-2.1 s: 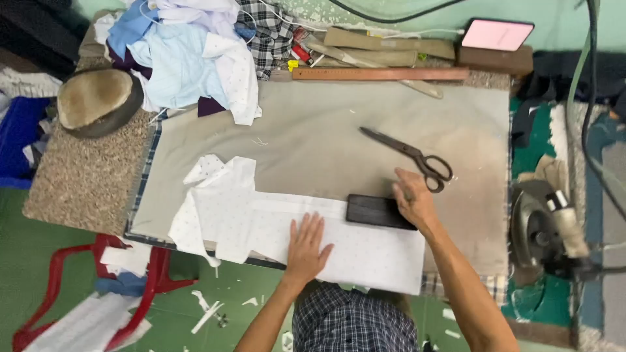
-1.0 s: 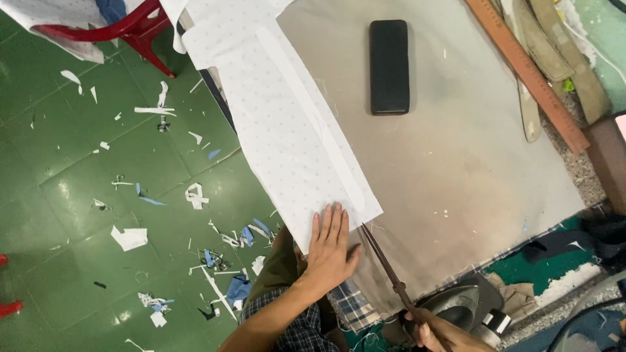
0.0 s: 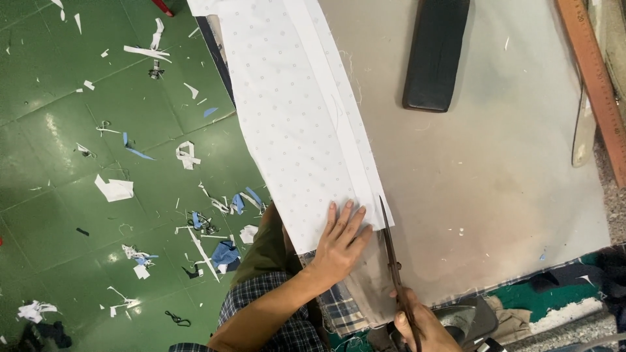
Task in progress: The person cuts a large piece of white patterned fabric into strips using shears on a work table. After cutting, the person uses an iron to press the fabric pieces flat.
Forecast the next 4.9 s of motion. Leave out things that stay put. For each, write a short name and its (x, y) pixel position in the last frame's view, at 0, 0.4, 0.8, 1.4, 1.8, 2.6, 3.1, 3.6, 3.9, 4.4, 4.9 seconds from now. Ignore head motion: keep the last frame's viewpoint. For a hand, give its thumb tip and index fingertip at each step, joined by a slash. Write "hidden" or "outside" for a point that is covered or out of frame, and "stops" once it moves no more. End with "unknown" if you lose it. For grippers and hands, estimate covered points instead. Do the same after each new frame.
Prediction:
large dark tailor's shears: (394, 266) (396, 265) (400, 261) (391, 234) (391, 233) (383, 207) (373, 179) (373, 176) (365, 163) (362, 146) (354, 134)
right hand: (396, 306)/(386, 298) (398, 301)/(391, 300) (410, 299)/(396, 294) (396, 276)/(391, 270) (398, 276)/(391, 276) (385, 250)/(388, 250) (376, 220)/(376, 221) (375, 217)/(378, 215) (371, 205)/(369, 198) (364, 184)/(371, 181) (361, 173)/(365, 187)

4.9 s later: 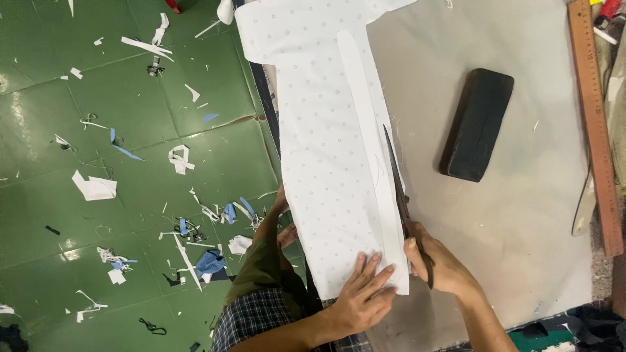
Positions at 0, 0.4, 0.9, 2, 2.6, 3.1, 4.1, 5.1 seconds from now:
large dark tailor's shears: (402, 200) (398, 184) (402, 187) (392, 163) (386, 142) (387, 138) (380, 106) (418, 283)
left hand: (392, 290)/(393, 292) (393, 290)/(391, 293) (372, 253)/(371, 241) (331, 136)/(328, 127) (329, 135)/(327, 126) (329, 134)/(327, 126) (328, 136)/(326, 127) (346, 188)/(344, 168)
right hand: (406, 240)/(398, 243) (396, 219)/(395, 224) (407, 226)/(401, 234) (396, 192)/(389, 202) (388, 170)/(386, 181) (392, 165)/(386, 185) (385, 131)/(380, 148) (416, 319)/(397, 312)

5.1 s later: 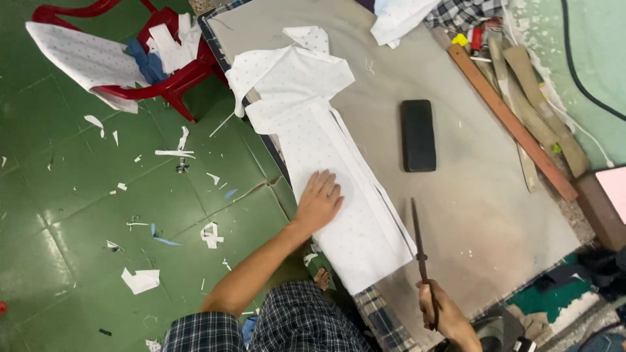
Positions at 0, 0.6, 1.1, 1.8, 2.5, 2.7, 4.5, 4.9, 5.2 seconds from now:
large dark tailor's shears: (422, 258) (383, 275) (294, 172) (280, 108) (272, 111) (274, 165) (436, 302) (435, 332) (428, 344)
left hand: (344, 197)/(339, 186) (327, 217)/(330, 193) (303, 98)/(317, 78) (316, 69)/(330, 62) (312, 65)/(327, 61) (313, 70)/(327, 64) outside (383, 293)/(376, 262) (385, 301)/(369, 267)
right hand: (428, 285)/(415, 289) (389, 295)/(363, 289) (281, 185)/(268, 190) (257, 106)/(245, 115) (237, 94)/(240, 102) (242, 148)/(249, 154) (431, 337)/(419, 326) outside outside

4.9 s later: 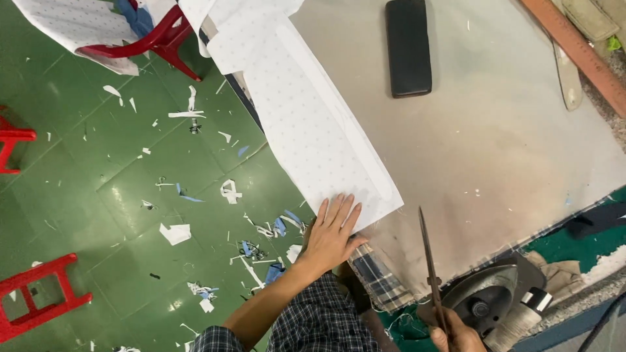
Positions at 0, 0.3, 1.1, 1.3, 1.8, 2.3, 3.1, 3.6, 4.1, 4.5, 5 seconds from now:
large dark tailor's shears: (434, 282) (432, 294) (406, 261) (403, 258) (405, 256) (407, 253) (391, 231) (394, 230) (375, 203) (378, 205) (365, 180)
left hand: (369, 240)/(359, 206) (373, 249)/(355, 213) (376, 249)/(353, 215) (376, 249)/(353, 216) (375, 247)/(354, 216) (360, 210)/(335, 176) (357, 195)/(333, 162) (357, 194)/(332, 161) (355, 195)/(331, 163) (354, 195)/(331, 164) (334, 158)/(310, 128)
right hand: (431, 320)/(428, 304) (437, 333)/(440, 315) (418, 291)/(408, 292) (413, 288)/(404, 291) (411, 285)/(414, 283) (418, 280)/(409, 281) (398, 261)/(397, 265) (403, 258)/(398, 264) (379, 232)/(381, 238) (381, 235)/(386, 241) (372, 205)/(370, 214)

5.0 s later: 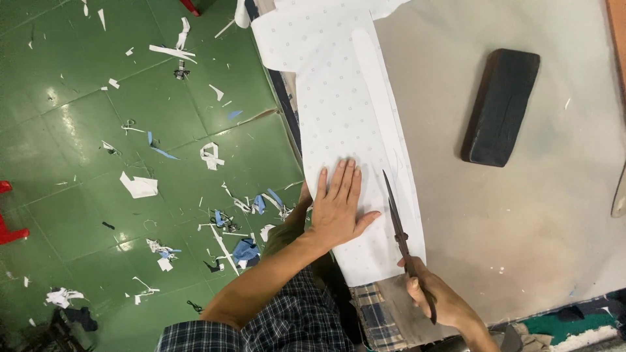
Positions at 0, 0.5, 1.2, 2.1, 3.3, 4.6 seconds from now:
large dark tailor's shears: (401, 238) (399, 230) (398, 215) (394, 199) (384, 170) (387, 264)
left hand: (380, 213)/(358, 168) (379, 211)/(356, 166) (379, 210)/(356, 167) (377, 207)/(355, 168) (376, 207)/(355, 166) (337, 150)/(343, 96)
right hand: (411, 279)/(395, 271) (404, 269)/(398, 268) (406, 253)/(395, 249) (401, 234)/(397, 241) (388, 204)/(384, 211) (362, 284)/(351, 268)

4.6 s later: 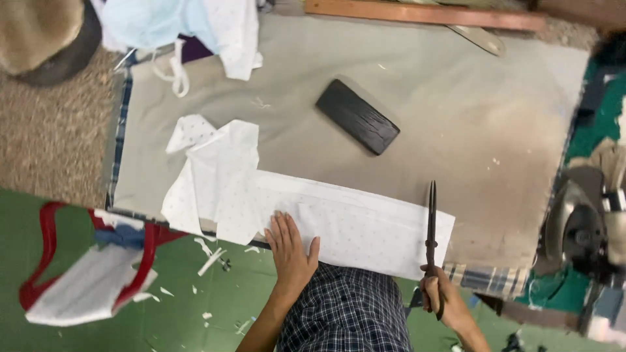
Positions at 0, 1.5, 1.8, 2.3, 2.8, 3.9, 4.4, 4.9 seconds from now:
large dark tailor's shears: (431, 244) (474, 287) (456, 299) (453, 293) (456, 281) (415, 263) (381, 229) (343, 213)
left hand: (318, 238)/(286, 214) (341, 234)/(324, 204) (381, 255)/(378, 219) (386, 256)/(382, 218) (385, 256)/(381, 218) (286, 233)/(258, 209) (312, 246)/(281, 231) (301, 239)/(270, 231)
right hand: (430, 277)/(419, 271) (464, 312)/(458, 314) (451, 332)/(443, 328) (455, 326)/(444, 331) (456, 316)/(447, 308) (411, 305)/(411, 292) (402, 254)/(406, 247) (369, 226)/(370, 233)

